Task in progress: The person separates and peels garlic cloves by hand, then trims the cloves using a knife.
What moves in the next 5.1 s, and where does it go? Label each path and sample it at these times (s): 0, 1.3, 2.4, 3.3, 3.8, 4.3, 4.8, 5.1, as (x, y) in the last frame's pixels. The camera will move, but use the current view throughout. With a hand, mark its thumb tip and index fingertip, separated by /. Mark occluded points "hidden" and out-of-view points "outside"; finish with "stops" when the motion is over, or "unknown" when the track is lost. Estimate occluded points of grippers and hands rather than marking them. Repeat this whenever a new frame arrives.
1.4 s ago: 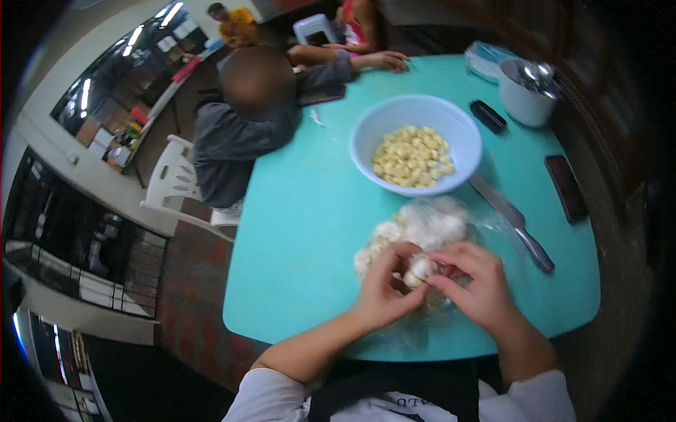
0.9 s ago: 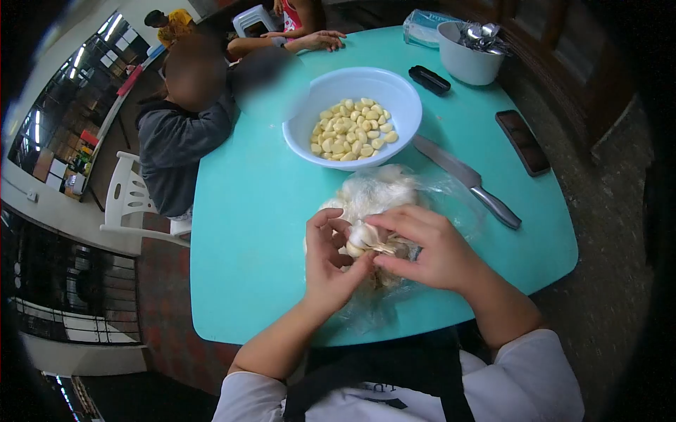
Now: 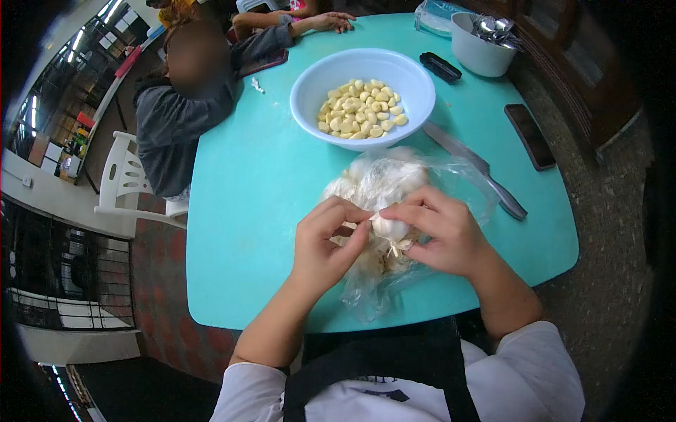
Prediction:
garlic bulb: (390, 227) (404, 189) (376, 228) (372, 229) (383, 241) (394, 238) (405, 249) (394, 230)
left hand: (366, 227)/(368, 217) (372, 226)/(372, 197) (386, 251)/(355, 221) (391, 251)/(349, 226) (394, 264)/(374, 229) (394, 259)/(377, 217) (398, 271)/(391, 237) (391, 248)/(380, 214)
right hand: (409, 240)/(390, 212) (420, 191)/(407, 163) (400, 240)/(396, 207) (404, 239)/(399, 221) (407, 225)/(409, 213) (421, 189)/(424, 181) (430, 191)/(433, 182) (430, 210)/(404, 173)

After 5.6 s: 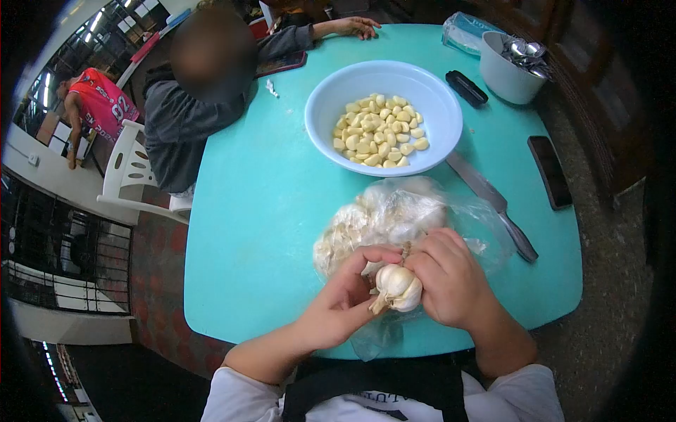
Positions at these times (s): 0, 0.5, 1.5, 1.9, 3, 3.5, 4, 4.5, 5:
garlic bulb: (398, 287) (400, 302) (387, 286) (392, 298) (371, 266) (397, 281) (398, 304) (382, 325) (415, 340)
left hand: (395, 305)/(396, 256) (397, 339)/(403, 273) (404, 300)/(386, 261) (407, 307)/(394, 269) (394, 294)/(367, 219) (392, 294)/(402, 244) (400, 311)/(409, 265) (404, 339)/(401, 289) (414, 359)/(425, 322)
right hand: (416, 283)/(414, 266) (421, 293)/(431, 286) (396, 300)/(395, 267) (405, 286)/(402, 274) (420, 280)/(417, 252) (403, 285)/(402, 262) (405, 279)/(406, 277) (431, 273)/(430, 276) (420, 275)/(427, 261)

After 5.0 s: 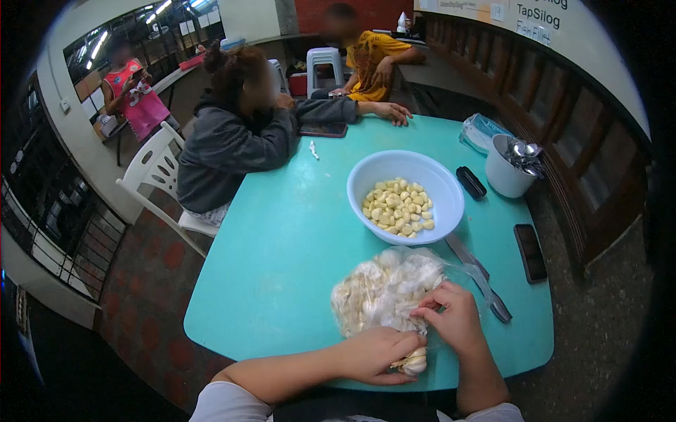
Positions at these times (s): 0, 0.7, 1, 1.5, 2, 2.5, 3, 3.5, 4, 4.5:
garlic bulb: (413, 360) (361, 333) (349, 310) (387, 304) (395, 306) (436, 285) (409, 294) (404, 305) (399, 304) (400, 309)
clear plastic bag of garlic: (391, 292) (399, 298) (397, 296) (393, 324) (399, 324) (399, 300) (394, 297) (399, 292) stops
left hand: (411, 376)/(422, 345) (382, 363)/(371, 309) (377, 340)/(358, 274) (396, 344)/(399, 295) (398, 326)/(389, 290) (373, 369)/(402, 347) (392, 345)/(393, 344) (402, 316)/(407, 291) (401, 316)/(402, 291) (401, 327)/(400, 301)
right hand: (419, 314)/(425, 304) (448, 294)/(440, 291) (473, 299)/(467, 282) (470, 293)/(474, 283) (396, 319)/(398, 284) (423, 293)/(427, 269) (407, 315)/(408, 280) (408, 323)/(407, 286) (425, 302)/(430, 294) (407, 326)/(411, 295)

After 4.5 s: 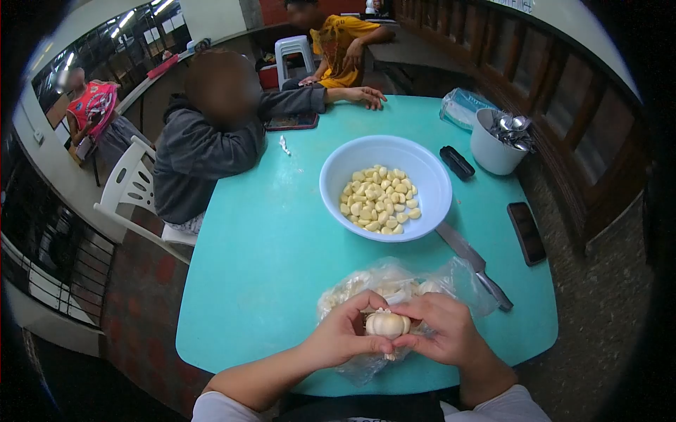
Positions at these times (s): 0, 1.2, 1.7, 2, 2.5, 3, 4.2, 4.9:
garlic bulb: (388, 325) (394, 357) (385, 327) (382, 342) (382, 343) (384, 347) (382, 310) (402, 340)
left hand: (390, 344)/(387, 313) (406, 373)/(395, 345) (383, 316)/(393, 314) (381, 317)/(394, 317) (377, 320)/(380, 320) (378, 320)/(382, 321) (371, 305)/(377, 289) (390, 338)/(390, 329)
right hand: (397, 342)/(398, 309) (413, 337)/(407, 329) (410, 322)/(408, 311) (385, 350)/(388, 321) (377, 343)/(379, 318) (384, 339)/(382, 317) (386, 330)/(389, 296) (385, 358)/(404, 327)

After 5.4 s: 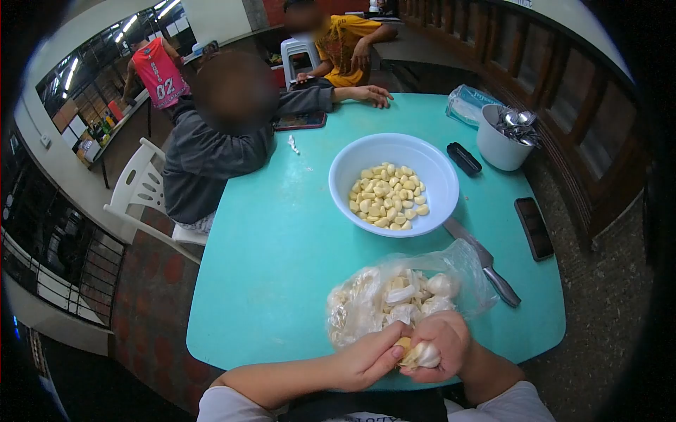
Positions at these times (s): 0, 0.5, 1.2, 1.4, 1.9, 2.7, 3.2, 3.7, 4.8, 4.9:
garlic bulb: (420, 353) (497, 331) (407, 349) (412, 356) (435, 346) (417, 293) stops
steel kitchen knife: (484, 258) (484, 258) (484, 258) (484, 258) (484, 258) (484, 258) (484, 258) (484, 258) (501, 264) (511, 253)
garlic clove: (402, 346) (386, 322) (394, 336) (397, 340) (403, 350) (397, 347) (401, 332) (389, 315) (400, 335) (400, 334)
left hand: (402, 349)/(411, 340) (376, 307)/(391, 309) (396, 337)/(407, 327) (398, 342)/(405, 338) (404, 358)/(414, 354) (403, 352)/(411, 343) (406, 337)/(413, 335) (374, 306)/(398, 315) (399, 328)/(419, 320) (397, 326)/(418, 323)
right hand: (400, 370)/(416, 340) (472, 349)/(501, 315) (391, 360)/(396, 326) (392, 364)/(398, 334) (425, 364)/(413, 349) (415, 305)/(420, 287) (419, 309)/(428, 288) (387, 366)/(373, 361) (500, 291)/(510, 263) (508, 282)/(517, 260)

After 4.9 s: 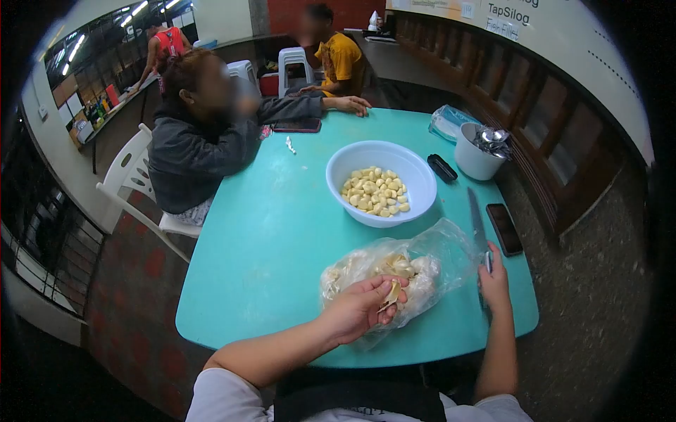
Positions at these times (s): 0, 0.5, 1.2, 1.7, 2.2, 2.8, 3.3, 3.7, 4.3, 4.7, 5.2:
steel kitchen knife: (482, 243) (436, 229) (370, 296) (360, 295) (400, 243) (368, 291) (407, 221) (386, 262) (367, 291) stops
garlic clove: (392, 292) (384, 273) (382, 276) (380, 276) (390, 270) (385, 270) (397, 280) (387, 275) (380, 268) stops
left hand: (390, 283)/(406, 284) (386, 276)/(399, 276) (389, 289)/(393, 270) (381, 294)/(387, 272) (387, 274)/(393, 280) (386, 276)/(391, 274) (400, 289)/(405, 285) (386, 279)/(395, 274) (390, 284)/(386, 263) (388, 280)/(385, 263) (388, 278)/(386, 263)
right hand: (480, 265)/(487, 248) (452, 274)/(447, 236) (391, 308)/(389, 261) (380, 304)/(381, 262) (427, 270)/(399, 272) (402, 303)/(396, 268) (436, 253)/(422, 238) (414, 280)/(407, 248) (392, 304)/(395, 256) stops

